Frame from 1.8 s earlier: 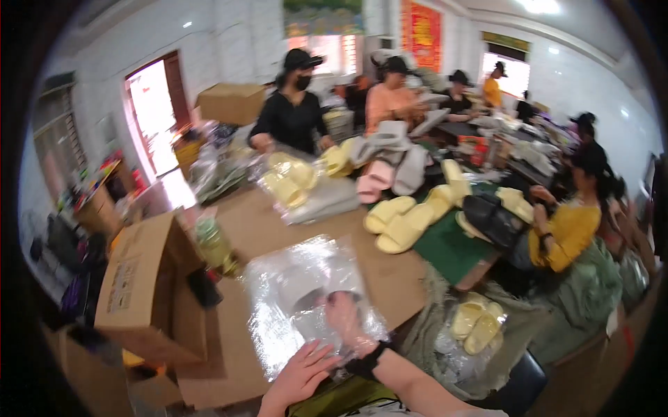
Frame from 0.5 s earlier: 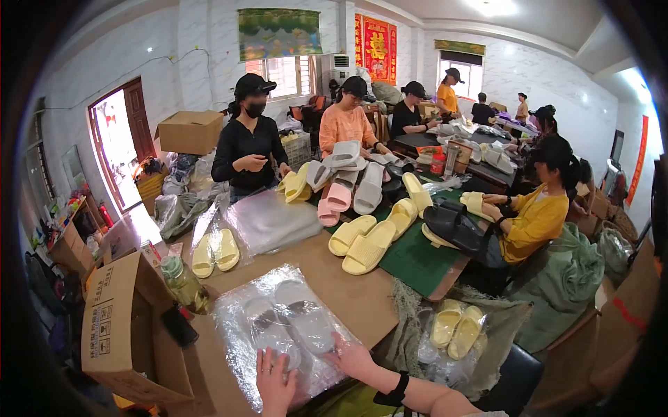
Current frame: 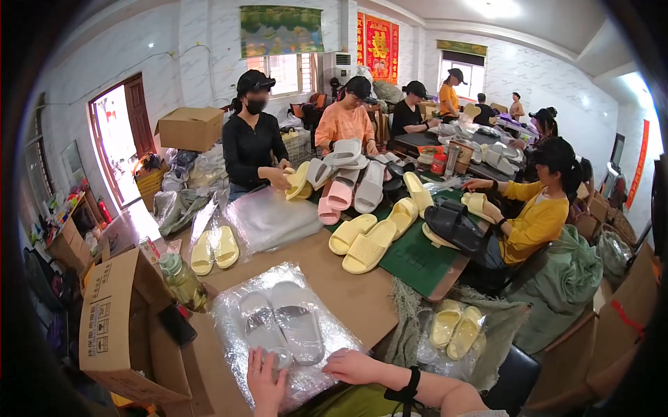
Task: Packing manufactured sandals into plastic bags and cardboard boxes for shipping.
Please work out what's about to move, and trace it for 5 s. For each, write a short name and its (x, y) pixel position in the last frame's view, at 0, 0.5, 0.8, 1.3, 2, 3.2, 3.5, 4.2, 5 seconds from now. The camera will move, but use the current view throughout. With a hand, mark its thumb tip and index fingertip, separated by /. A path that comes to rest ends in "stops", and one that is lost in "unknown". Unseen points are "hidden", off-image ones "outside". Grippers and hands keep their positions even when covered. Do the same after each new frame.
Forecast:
pair of grey sandals in clear plastic bag: (282, 324) (281, 326) (278, 325) (273, 324) (288, 330) (465, 355) (468, 347) (473, 342) (473, 342)
left hand: (284, 373)/(273, 357) (277, 378)/(268, 362) (271, 374)/(258, 358) stops
right hand: (333, 375)/(323, 369) (304, 339)/(311, 336) (277, 341)/(294, 334) (268, 326)/(278, 321) (283, 328)/(291, 326) (472, 351)/(471, 355) (467, 350)/(466, 352) (420, 330)/(431, 313) (408, 339)/(416, 322)

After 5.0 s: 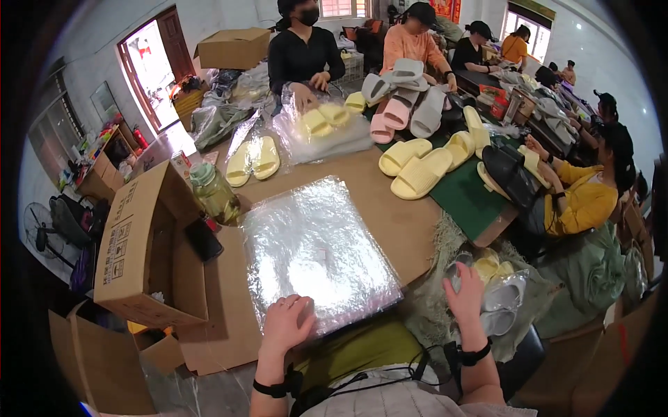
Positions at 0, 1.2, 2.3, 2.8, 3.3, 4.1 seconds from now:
yellow sandal: (422, 174) (346, 200) (302, 276) stops
yellow sandal: (403, 156) (337, 218) (348, 240) stops
frayed grey-green woven sack: (485, 302) (485, 302) (485, 302) (485, 302) (501, 303) (526, 314)
left hand: (311, 316)/(307, 301) (323, 321)/(315, 303) (315, 337)/(318, 334) (435, 367)/(456, 345) (439, 368)/(451, 364) (459, 377)/(470, 371)
right hand: (445, 285)/(457, 268) (355, 191)/(350, 188) (493, 310)/(492, 294) (546, 307)/(545, 310) (548, 302)/(547, 300) (565, 282)/(561, 277)

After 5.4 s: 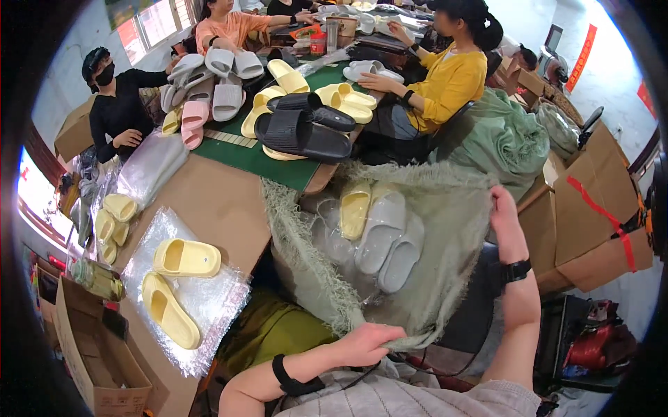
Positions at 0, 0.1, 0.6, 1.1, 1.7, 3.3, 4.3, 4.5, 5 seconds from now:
frayed grey-green woven sack: (378, 255) (378, 250) (361, 244) (349, 252) (363, 240) (355, 225) (337, 238) (333, 257) (389, 267)
left hand: (386, 351)/(402, 339) (388, 355)/(408, 340) (343, 301)/(350, 286) (337, 336)/(342, 322) (341, 347)/(350, 311) (305, 302)/(307, 287) (313, 311)/(319, 278) (308, 331)/(314, 298) (400, 372)/(420, 342)
right hand: (486, 188)/(480, 183) (493, 172)/(489, 167) (429, 141)/(424, 149) (403, 235)/(407, 235) (455, 155)/(447, 159) (417, 126)/(408, 129) (370, 235)/(383, 230) (385, 235)/(387, 225) (505, 204)/(505, 206)

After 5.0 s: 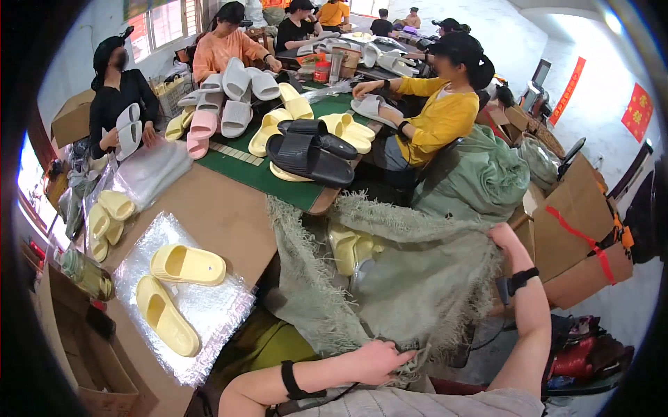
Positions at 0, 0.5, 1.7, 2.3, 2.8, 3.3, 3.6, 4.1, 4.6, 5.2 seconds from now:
frayed grey-green woven sack: (381, 284) (368, 277) (358, 286) (362, 273) (363, 261) stops
left hand: (396, 378)/(413, 350) (410, 368)/(417, 342) (394, 334)/(398, 320) (408, 365)/(412, 348) (347, 341)/(348, 338) (242, 336)/(239, 328) (183, 341)/(178, 331) (182, 340)/(176, 328) (184, 345)/(183, 333) (186, 344)/(185, 336)
right hand: (484, 229)/(484, 230) (450, 210)/(452, 213) (583, 344)/(578, 326) outside (294, 411)/(285, 399) (231, 344)/(229, 337) (259, 318)/(259, 312) (266, 321)/(267, 315) (260, 325)/(261, 320) (254, 337)/(256, 332)

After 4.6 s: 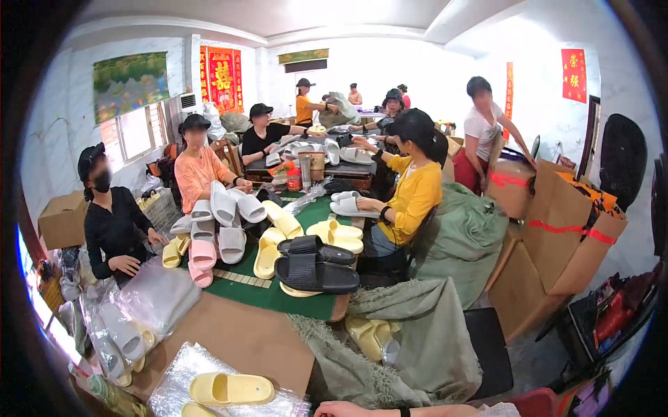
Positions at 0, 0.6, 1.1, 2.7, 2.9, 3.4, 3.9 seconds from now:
right hand: outside outside outside/(299, 416) outside outside outside outside

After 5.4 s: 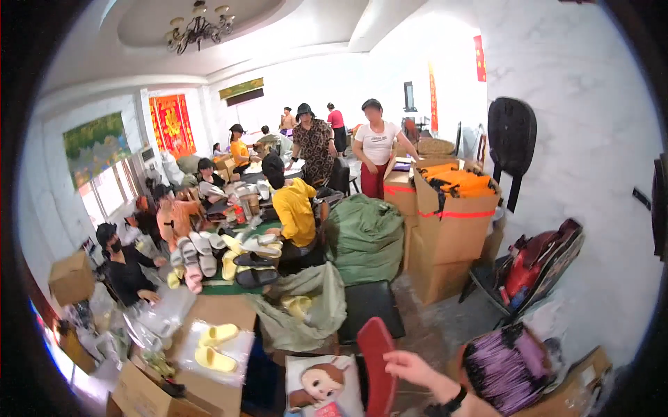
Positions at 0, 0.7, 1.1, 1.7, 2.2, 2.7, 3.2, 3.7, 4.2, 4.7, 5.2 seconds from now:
red-taped cardboard box with purple contents: (402, 186) (402, 186) (402, 186) (402, 186) (402, 186) (402, 186) (402, 186) (402, 186) (402, 186) (369, 213) (371, 216)
left hand: outside (430, 378)/(418, 367) (437, 346)/(423, 341) (396, 295)/(381, 293) (393, 254)/(381, 257) (377, 231)/(366, 238) (371, 228)/(362, 234) (378, 226)/(370, 230) (353, 212)/(355, 219) (353, 222)/(354, 231) (345, 213)/(335, 214)
right hand: (387, 367)/(382, 358) (481, 356)/(479, 352) (483, 350)/(482, 348) (439, 287)/(437, 285) (378, 195)/(378, 186) (370, 209)/(366, 209) (378, 216)/(376, 219) (375, 204)/(374, 205) (399, 183)/(403, 184) (386, 177)/(388, 174) (382, 174)/(386, 176)

